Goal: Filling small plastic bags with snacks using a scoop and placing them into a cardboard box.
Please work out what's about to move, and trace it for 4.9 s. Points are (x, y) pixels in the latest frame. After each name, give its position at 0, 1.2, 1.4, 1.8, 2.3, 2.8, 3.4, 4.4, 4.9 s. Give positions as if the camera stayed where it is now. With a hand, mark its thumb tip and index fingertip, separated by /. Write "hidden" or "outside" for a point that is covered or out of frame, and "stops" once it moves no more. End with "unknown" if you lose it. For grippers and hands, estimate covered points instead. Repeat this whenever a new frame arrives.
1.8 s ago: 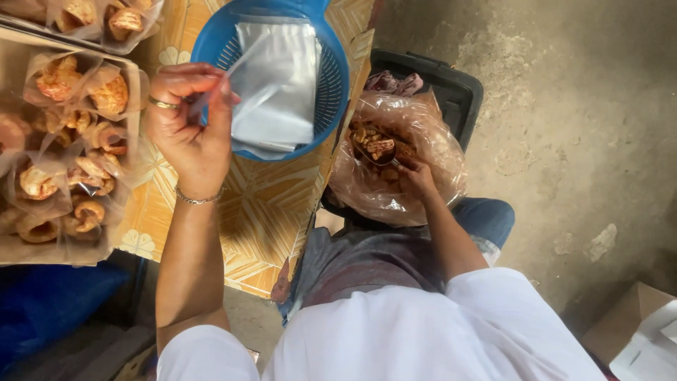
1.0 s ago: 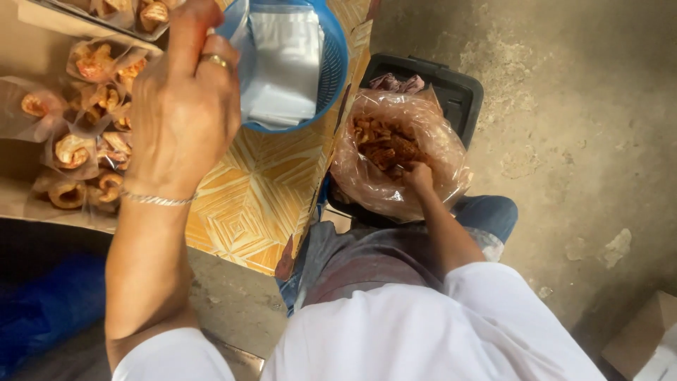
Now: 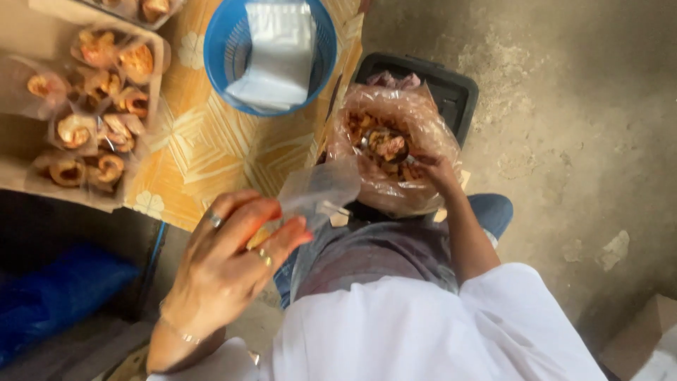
metal scoop: (387, 147) (373, 143) (378, 143) (410, 137) (407, 118) (411, 129) (461, 139) (421, 152) (388, 131)
small clear plastic bag: (319, 193) (347, 195) (355, 197) (384, 172) (383, 155) (380, 156) (277, 178) (91, 149) (18, 137)
left hand: (306, 237)/(296, 221) (340, 203)/(332, 205) (347, 199)/(340, 198) (377, 173)/(375, 169) (388, 137)/(392, 131) (391, 151)/(384, 145) (254, 139)/(255, 149) unknown
right hand: (412, 164)/(410, 154) (396, 153)/(397, 146) (404, 159)/(403, 147) (451, 129)/(442, 119) (434, 93)/(419, 97) (433, 105)/(432, 107) (507, 148)/(502, 138) (435, 168)/(437, 160) (410, 145)/(406, 130)

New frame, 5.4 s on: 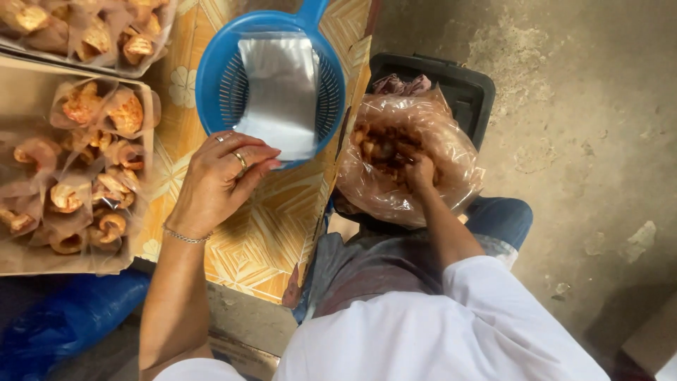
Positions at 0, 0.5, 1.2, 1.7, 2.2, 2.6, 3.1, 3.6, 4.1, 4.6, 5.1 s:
metal scoop: (385, 153) (380, 159) (377, 148) (392, 146) (391, 143) (386, 136) (387, 151) (374, 157) (388, 148) (433, 148) (437, 149)
small clear plastic bag: (278, 101) (286, 115) (316, 158) (393, 348) (348, 256) (340, 239) (348, 249) (362, 258) (359, 258) (399, 190) (408, 201)
left hand: (275, 164)/(278, 155) (267, 108)/(275, 109) (299, 166)/(284, 184) (368, 362)/(374, 343) (326, 262)/(318, 262) (313, 254)/(311, 251) (327, 261)/(321, 259) (340, 266)/(334, 263) (354, 257)/(347, 256) (402, 193)/(397, 187) (417, 196)/(412, 193)
right hand: (408, 162)/(405, 155) (388, 164)/(393, 160) (399, 166)/(397, 154) (420, 166)/(419, 154) (416, 160)/(417, 151) (410, 152)/(407, 143) (405, 162)/(399, 144) (395, 163)/(392, 154) (414, 167)/(414, 155) (476, 147)/(463, 139) (474, 151)/(449, 152)

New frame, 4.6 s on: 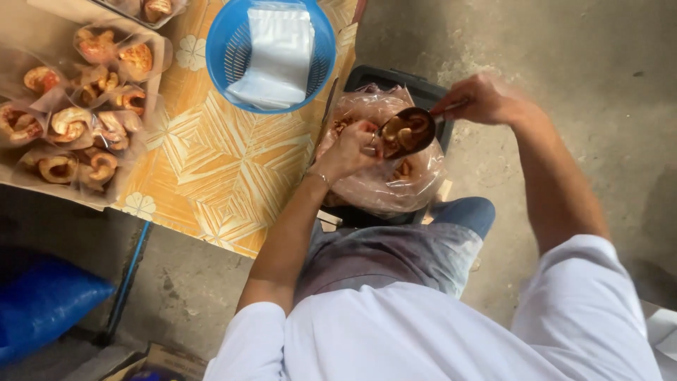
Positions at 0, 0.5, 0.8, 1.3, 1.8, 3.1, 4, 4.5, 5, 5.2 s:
metal scoop: (408, 131) (413, 119) (439, 98) (347, 134) stops
small clear plastic bag: (379, 161) (387, 161) (379, 160) (370, 165) (366, 150) (383, 158) (386, 167) (59, 27) (58, 46) (58, 51)
left hand: (381, 164)/(378, 157) (395, 155)/(391, 151) (381, 152)/(375, 145) (369, 165)/(367, 158) (380, 171)/(376, 155) (388, 201)/(388, 148) (396, 188)/(390, 158) (124, 48)/(112, 33) unknown
right hand: (445, 117)/(433, 111) (442, 98)/(423, 103) (485, 89)/(462, 93) (377, 172)/(373, 155) (408, 121)/(402, 111) (430, 105)/(422, 102) (403, 154)/(393, 153) (454, 136)/(447, 125) (406, 164)/(406, 159) (387, 157)/(385, 156)

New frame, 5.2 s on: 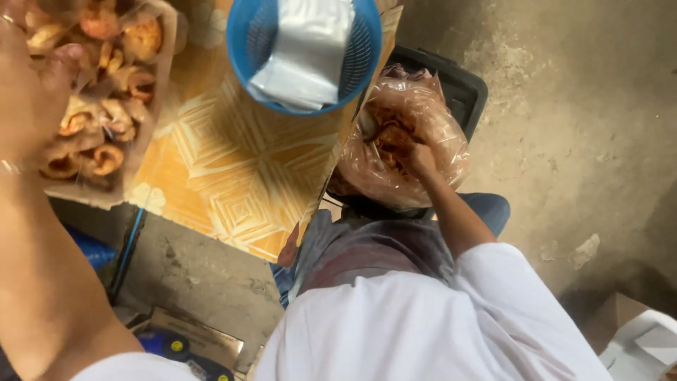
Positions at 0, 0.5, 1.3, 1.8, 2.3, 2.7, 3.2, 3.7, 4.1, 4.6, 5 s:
metal scoop: (367, 125) (368, 125) (413, 148) (388, 137) (383, 145) (391, 151) (383, 146) (412, 152) (433, 138) (416, 126) (406, 115)
small clear plastic bag: hidden (310, 39) (310, 48) (321, 71) (336, 66) (331, 53) (325, 40) (440, 175) (388, 173) (403, 161) (398, 154)
left hand: (78, 39)/outside (319, 137)/(323, 50) (303, 97)/(306, 92) (305, 53)/(328, 48) (321, 54)/(317, 51) (317, 48)/(307, 50) (332, 43)/(311, 56) (443, 217)/(417, 205) (391, 170)/(386, 170) (399, 147)/(398, 145) (402, 146)/(395, 132)
right hand: (406, 148)/(403, 146) (368, 148)/(379, 152) (431, 169)/(438, 161) (401, 150)/(403, 143) (396, 159)/(397, 144) (389, 171)/(389, 163) (404, 157)/(407, 150) (428, 165)/(428, 156) (471, 149)/(467, 139) (438, 110)/(430, 104) (419, 100)/(410, 96)

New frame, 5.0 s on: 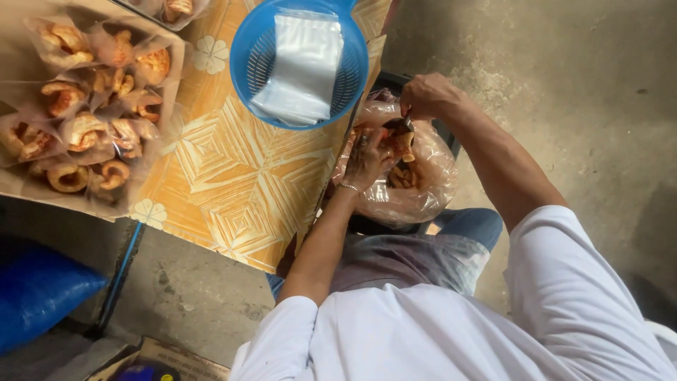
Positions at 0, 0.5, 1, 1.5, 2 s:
metal scoop: (398, 130) (410, 136) (428, 126) (432, 131) (410, 190)
small clear plastic bag: (391, 167) (400, 175) (412, 168) (397, 173) (399, 166)
left hand: (395, 160)/(388, 146) (400, 169)/(397, 164) (412, 169)/(411, 165) (393, 174)/(387, 173) (392, 173)/(389, 171)
right hand: (409, 117)/(401, 114) (425, 117)/(418, 115) (447, 101)/(439, 102) (463, 126)/(457, 121) (418, 176)/(409, 146)

